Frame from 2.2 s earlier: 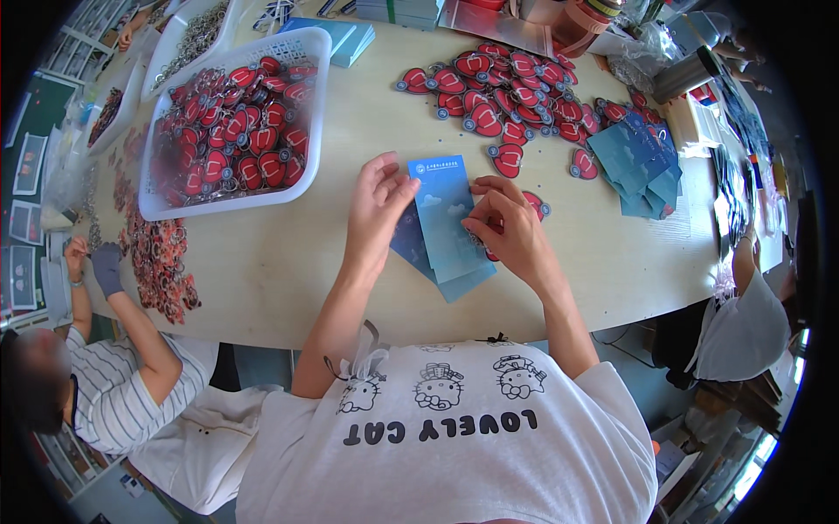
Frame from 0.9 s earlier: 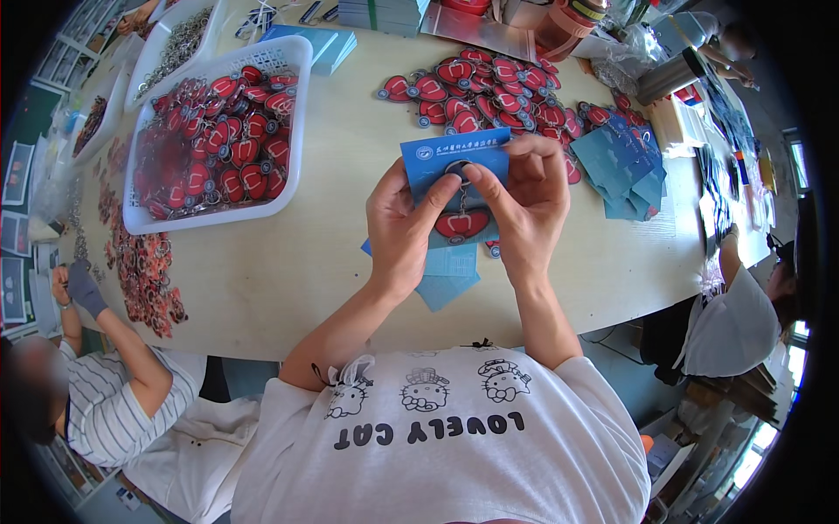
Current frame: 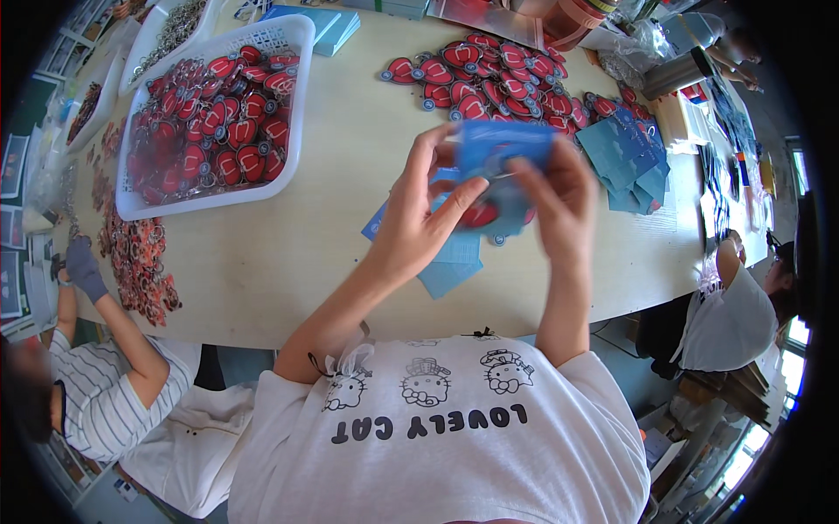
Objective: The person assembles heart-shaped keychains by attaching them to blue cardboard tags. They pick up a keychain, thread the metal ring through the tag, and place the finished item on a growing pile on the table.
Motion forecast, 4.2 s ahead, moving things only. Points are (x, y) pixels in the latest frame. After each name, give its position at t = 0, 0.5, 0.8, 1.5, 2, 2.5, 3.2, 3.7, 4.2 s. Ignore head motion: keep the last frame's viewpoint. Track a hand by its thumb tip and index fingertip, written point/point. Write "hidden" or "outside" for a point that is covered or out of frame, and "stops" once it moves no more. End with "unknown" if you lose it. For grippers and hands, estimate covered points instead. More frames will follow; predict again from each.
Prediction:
blue cardboard tag: (503, 174) (615, 170) (615, 170) (615, 170) (615, 170) (615, 170) (615, 170) (615, 170) hidden
blue cardboard tag: (452, 238) (452, 238) (457, 208) (438, 188) (467, 180) (430, 125) (457, 157) (454, 173) (614, 159)
red heart keychain: (478, 214) (594, 150) (594, 150) (594, 150) (594, 150) (594, 150) (594, 150) (594, 150) hidden
red heart keychain: (500, 222) (500, 222) (499, 218) (472, 221) (479, 224) (502, 156) (459, 190) (452, 215) (591, 124)
left hand: (476, 181)/(449, 133) (457, 222)/(426, 158) (451, 211)/(430, 156) (400, 160)/(395, 142) (478, 180)/(469, 166) (404, 132)/(401, 116) (441, 165)/(447, 141) (449, 164)/(437, 129) (403, 235)/(357, 171)
right hand: (528, 161)/(535, 138) (505, 201)/(514, 184) (501, 201)/(515, 194) (468, 217)/(481, 207) (472, 212)/(471, 196) (502, 175)/(497, 167) (481, 144)/(510, 127) (472, 153)/(476, 139) (472, 200)/(488, 163)

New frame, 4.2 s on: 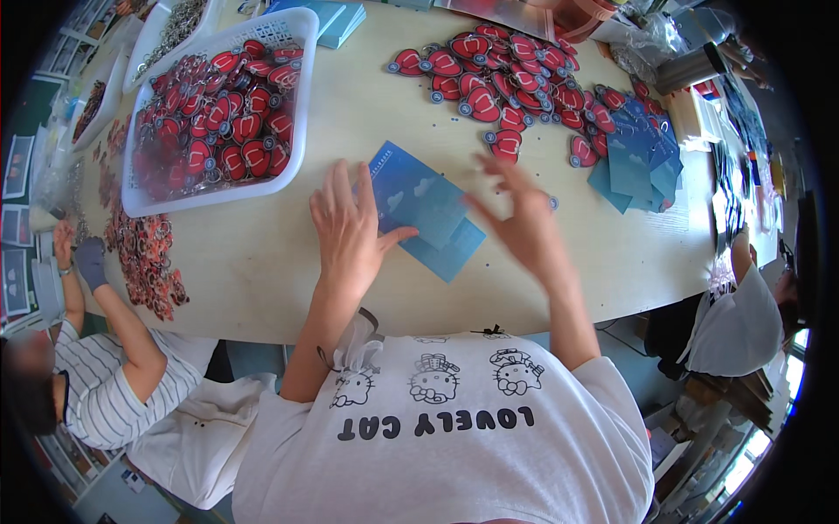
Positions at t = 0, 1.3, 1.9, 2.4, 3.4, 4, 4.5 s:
blue cardboard tag: (414, 195) (436, 178) (426, 174) (429, 172) (443, 159) (479, 177) (609, 170)
red heart keychain: hidden (543, 214) (541, 187) (536, 204) (455, 189) (467, 213) (585, 139)
left hand: (411, 230)/(364, 165) (417, 139)/(417, 136) (404, 137)/(404, 141) (408, 139)/(412, 143) (439, 152)/(441, 135) (452, 174)/(427, 128) (425, 243)/(401, 165)
right hand: (480, 195)/(498, 156) (545, 201)/(549, 198) (549, 174)/(549, 162) (552, 193)/(554, 184) (466, 148)/(475, 140) (509, 158)/(512, 137) (498, 165)/(519, 134)

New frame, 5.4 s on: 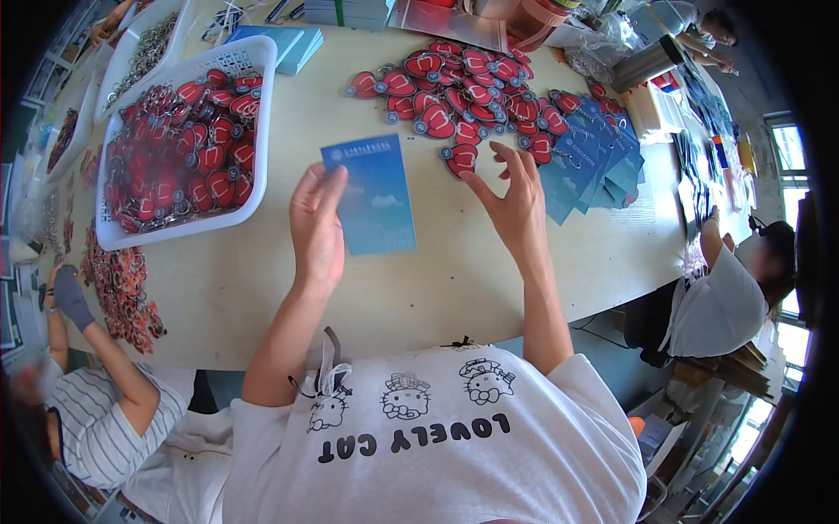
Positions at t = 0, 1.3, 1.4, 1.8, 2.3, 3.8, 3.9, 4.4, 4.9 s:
blue cardboard tag: (371, 194) (334, 141) (330, 134) (362, 153) (384, 157) (561, 173) hidden hidden hidden
red heart keychain: (461, 160) (388, 253) (389, 253) (355, 205) (387, 186) (565, 175) hidden hidden hidden
pile of red heart keychains: (456, 92) (456, 92) (456, 92) (456, 92) (456, 92) (435, 84) (436, 83) (398, 111) (385, 123)
left hand: (346, 173)/(348, 163) (299, 134)/(306, 123) (296, 134)/(302, 124) (334, 144)/(345, 138) (368, 165)/(375, 156) (541, 113)/(543, 92) (541, 125)/(542, 97) (470, 161)/(493, 129) (518, 214)/(536, 185)
right hand: (462, 179)/(480, 159) (374, 228)/(379, 210) (372, 228)/(379, 214) (379, 188)/(384, 190) (392, 171)/(405, 166) (586, 154)/(610, 123) (558, 153)/(586, 124) (585, 172)/(593, 143) (591, 171)/(591, 144)

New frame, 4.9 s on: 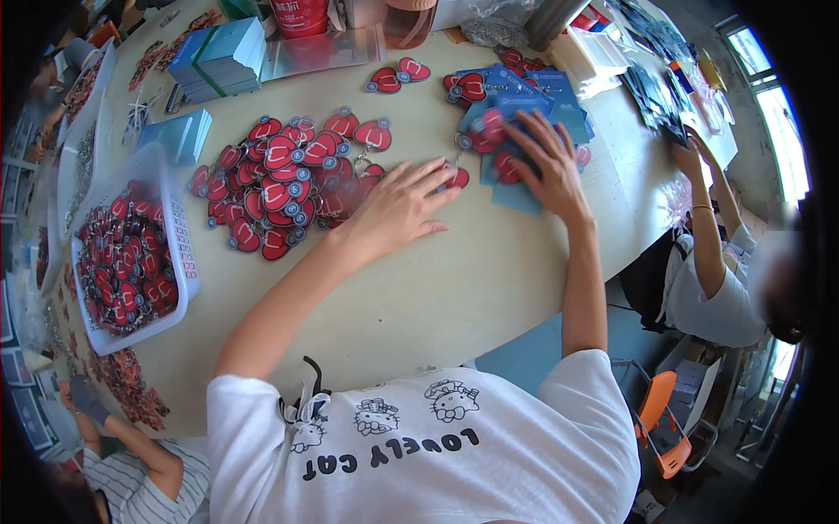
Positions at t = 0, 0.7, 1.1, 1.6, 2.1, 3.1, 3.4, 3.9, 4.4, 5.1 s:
pile of blue tags with keychains: (519, 124) (524, 123) (530, 111) (519, 113) (516, 112) (509, 124) (510, 113) (509, 102) (514, 100) (498, 92)
blue tag with heart keychain: hidden (568, 169) (568, 169) (586, 186) (572, 191) (573, 190) (557, 194) (568, 204) (545, 82) hidden
left hand: (446, 230)/(458, 192) (443, 130)/(443, 99) (387, 169)/(385, 126) (429, 228)/(440, 191) (492, 136)/(458, 88) (530, 224)/(514, 142) (515, 178)/(501, 125) (517, 163)/(493, 101) (516, 151)/(496, 89) (440, 223)/(439, 157)
right hand: (522, 155)/(513, 125) (483, 174)/(471, 143) (513, 151)/(497, 124) (584, 207)/(619, 198) (574, 198)/(594, 197) (569, 200)/(598, 188) (550, 199)/(592, 185) (582, 201)/(591, 203) (557, 101)/(567, 74) (481, 66)/(473, 39)

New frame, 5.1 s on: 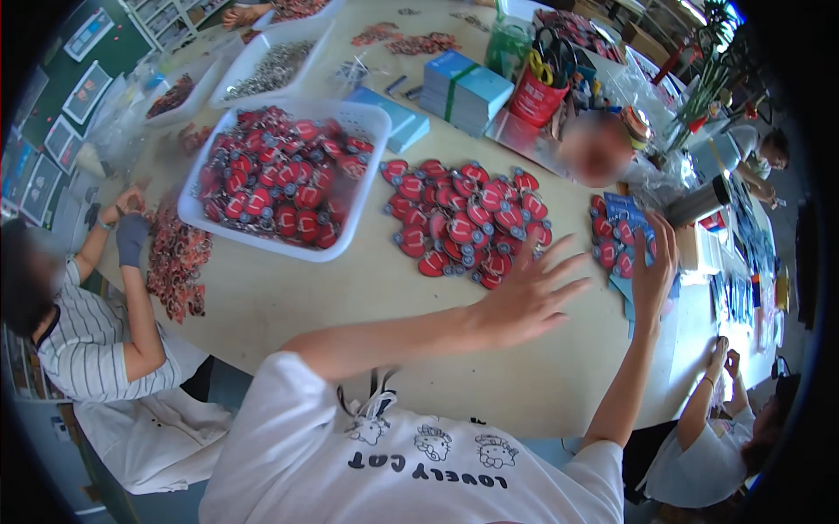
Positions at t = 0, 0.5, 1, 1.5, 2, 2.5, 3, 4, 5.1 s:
stack of blue cardboard tags: (387, 115) (387, 115) (383, 107) (395, 101) (489, 265) (458, 340) (443, 330) stops
blue cardboard tag: hidden hidden hidden hidden hidden (454, 348) (442, 328) (448, 190) (510, 228)
left hand: (556, 322)/(587, 277) (481, 291)/(487, 252) (476, 285)/(483, 254) (474, 280)/(482, 252) (445, 281)/(420, 214) (456, 360)/(446, 320) (443, 325)/(417, 280) (432, 172)/(435, 156) (501, 222)/(503, 213)
right hand: (635, 228)/(640, 207) (369, 116)/(398, 103) (378, 117)/(397, 99) (383, 114)/(405, 97) (476, 273)/(506, 230) (452, 373)/(474, 327) (519, 294)/(528, 273) (492, 261)/(494, 250) (541, 230)/(534, 231)

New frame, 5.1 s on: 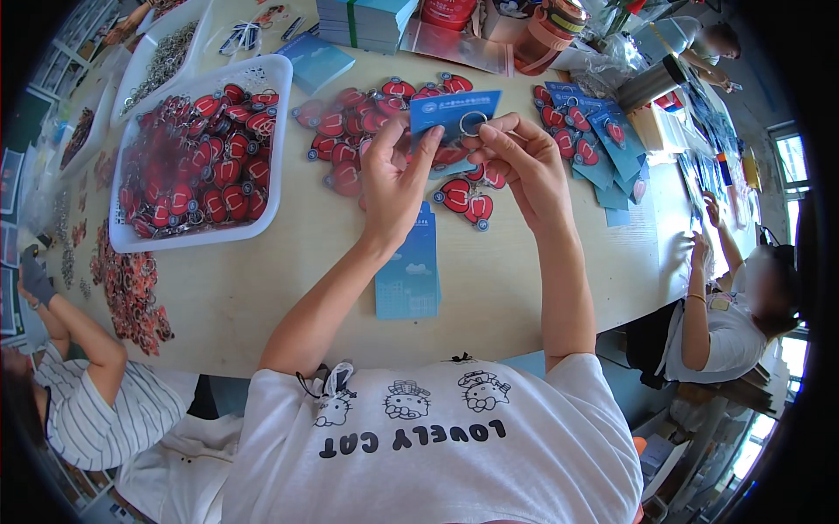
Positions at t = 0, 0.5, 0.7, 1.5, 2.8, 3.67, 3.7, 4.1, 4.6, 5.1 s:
blue cardboard tag: (452, 131) (454, 132) (456, 138) (463, 153) (610, 158) (609, 165) stops
blue cardboard tag: (406, 262) (406, 262) (406, 262) (406, 262) (406, 262) (388, 259) (389, 258) (384, 255) (382, 184) (440, 205)
red heart keychain: (448, 155) (443, 164) (450, 173) (456, 189) (589, 139) (583, 152) stops
red heart keychain: hidden hidden hidden hidden hidden hidden hidden (449, 164) (479, 211) (455, 225)
left hand: (441, 128)/(441, 118) (443, 129)/(444, 118) (444, 129)/(446, 117) (443, 125)/(451, 113) (394, 157)/(370, 140) (371, 228)/(367, 215) (369, 226)/(364, 209) (360, 226)/(362, 217) (361, 159)/(363, 154) (431, 187)/(430, 173)
right hand: (489, 128)/(482, 131) (465, 134)/(466, 140) (469, 129)/(478, 138) (475, 127)/(474, 124) (610, 141)/(629, 127) (429, 168)/(437, 152) (429, 169)/(437, 152) (436, 166)/(439, 154) (497, 172)/(495, 168) (453, 180)/(464, 157)

